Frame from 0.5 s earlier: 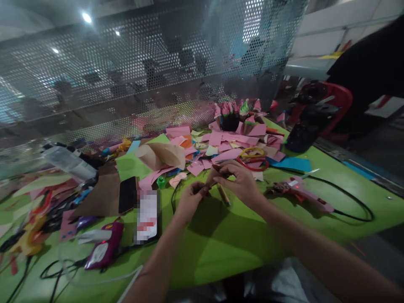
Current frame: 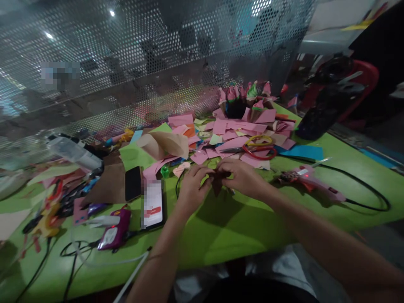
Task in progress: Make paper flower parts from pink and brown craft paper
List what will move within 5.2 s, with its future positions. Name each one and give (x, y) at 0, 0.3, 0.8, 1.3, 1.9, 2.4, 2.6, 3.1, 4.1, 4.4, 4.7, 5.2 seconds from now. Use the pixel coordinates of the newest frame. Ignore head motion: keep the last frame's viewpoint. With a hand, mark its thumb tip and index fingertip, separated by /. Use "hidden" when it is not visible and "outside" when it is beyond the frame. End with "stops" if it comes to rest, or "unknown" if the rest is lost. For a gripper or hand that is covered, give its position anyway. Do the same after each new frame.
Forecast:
small folded brown paper piece: (217, 180) (216, 182) (218, 176) (211, 168) (214, 172) (202, 193) (206, 202) (223, 219) (225, 219) (220, 220) (221, 215) (222, 214)
left hand: (211, 177)/(216, 175) (210, 179)/(212, 178) (213, 178)/(210, 179) (207, 171)/(205, 172) (206, 174)/(207, 173) (200, 194)/(203, 195) (205, 205)/(202, 203) (216, 230)/(221, 217) (231, 245)/(221, 213) (221, 243)/(218, 228) (213, 219)/(211, 212) (208, 202)/(212, 203)
right hand: (219, 179)/(219, 181) (218, 178)/(217, 180) (218, 170)/(218, 162) (217, 174)/(217, 172) (216, 180)/(207, 170) (215, 193)/(211, 197) (218, 203)/(217, 208) (240, 227)/(227, 218) (238, 231)/(226, 213) (230, 214)/(223, 208) (229, 205)/(225, 208) (233, 204)/(226, 205)

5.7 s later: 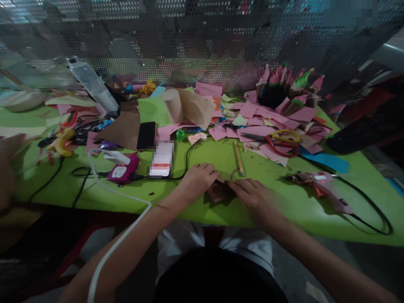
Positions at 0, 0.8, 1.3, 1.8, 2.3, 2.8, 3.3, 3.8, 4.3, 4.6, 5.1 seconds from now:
small folded brown paper piece: (220, 190) (225, 189) (222, 185) (224, 185) (225, 186) (226, 184) (229, 185) stops
light pink hot glue gun: (323, 186) (323, 186) (323, 186) (323, 186) (323, 186) (323, 186) (311, 187) (299, 188) (284, 187) (282, 190) (278, 190)
yellow pencil: (239, 159) (239, 159) (239, 159) (239, 159) (234, 149) (237, 152) stops
thin curved brown paper scrap: (233, 173) (233, 173) (233, 173) (233, 173) (233, 173) (315, 202) hidden hidden hidden hidden hidden
left hand: (213, 177)/(215, 174) (220, 203)/(225, 184) (218, 204)/(225, 186) (217, 198)/(225, 189) (218, 200)/(225, 189) (219, 197)/(226, 188) (219, 193)/(228, 186) (222, 195)/(228, 187) stops
right hand: (236, 190)/(226, 184) (249, 198)/(234, 189) (264, 201)/(254, 189) (299, 182)/(294, 171) (252, 165)/(239, 159) (321, 211)/(315, 213) unknown

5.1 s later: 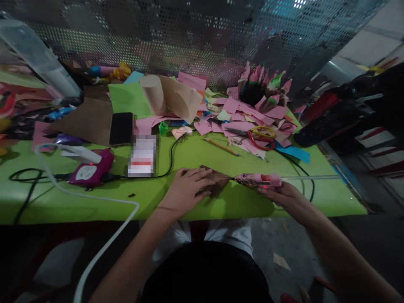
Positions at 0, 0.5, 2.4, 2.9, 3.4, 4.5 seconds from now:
light pink hot glue gun: (261, 181) (260, 183) (247, 195) (246, 192) (243, 193) (235, 200)
right hand: (256, 188)/(243, 179) (255, 189)/(243, 181) (250, 199)/(243, 197) (248, 200)/(242, 197) (246, 201)/(237, 192) (243, 209)/(233, 199)

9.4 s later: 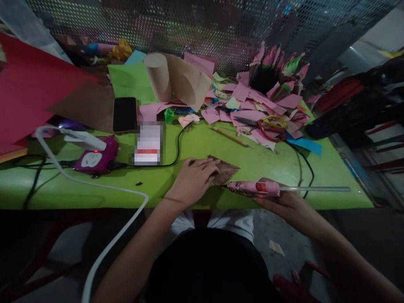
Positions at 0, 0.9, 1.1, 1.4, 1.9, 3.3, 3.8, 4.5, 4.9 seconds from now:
small folded brown paper piece: (223, 172) (222, 170) (221, 171) (222, 170) (220, 167) (215, 163) (215, 163) (211, 165) (212, 165)
light pink hot glue gun: (258, 189) (289, 159) (288, 157) (294, 161) stops
left hand: (213, 176)/(217, 175) (210, 178)/(216, 172) (211, 184)/(215, 173) (211, 183)/(213, 174) (207, 177)/(212, 173) (203, 167)/(204, 170) (200, 169)/(201, 171) stops
right hand: (254, 196)/(249, 197) (292, 161)/(299, 167) (285, 163)/(284, 162) (246, 167)/(238, 165) (241, 164)/(233, 165) (234, 164)/(234, 166) (234, 164)/(236, 166) (237, 166)/(221, 167) (238, 166)/(221, 167)

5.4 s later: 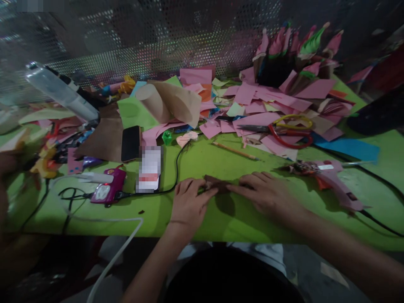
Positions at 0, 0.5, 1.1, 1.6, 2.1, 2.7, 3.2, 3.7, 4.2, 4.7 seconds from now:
left hand: (201, 197)/(218, 190) (200, 198)/(222, 188) (202, 198)/(223, 190) (201, 198)/(223, 189) (203, 197)/(225, 187) (202, 198)/(223, 188) (202, 197)/(224, 188) (199, 196)/(218, 183) (200, 199)/(211, 188) (201, 195)/(210, 185)
right hand: (246, 189)/(226, 187) (250, 185)/(234, 182) (246, 193)/(229, 190) (248, 189)/(233, 185) (246, 192)/(236, 191) (248, 191)/(239, 190) (247, 191)/(237, 191) (241, 194)/(229, 188) (240, 192)/(227, 190) (252, 180)/(240, 176)

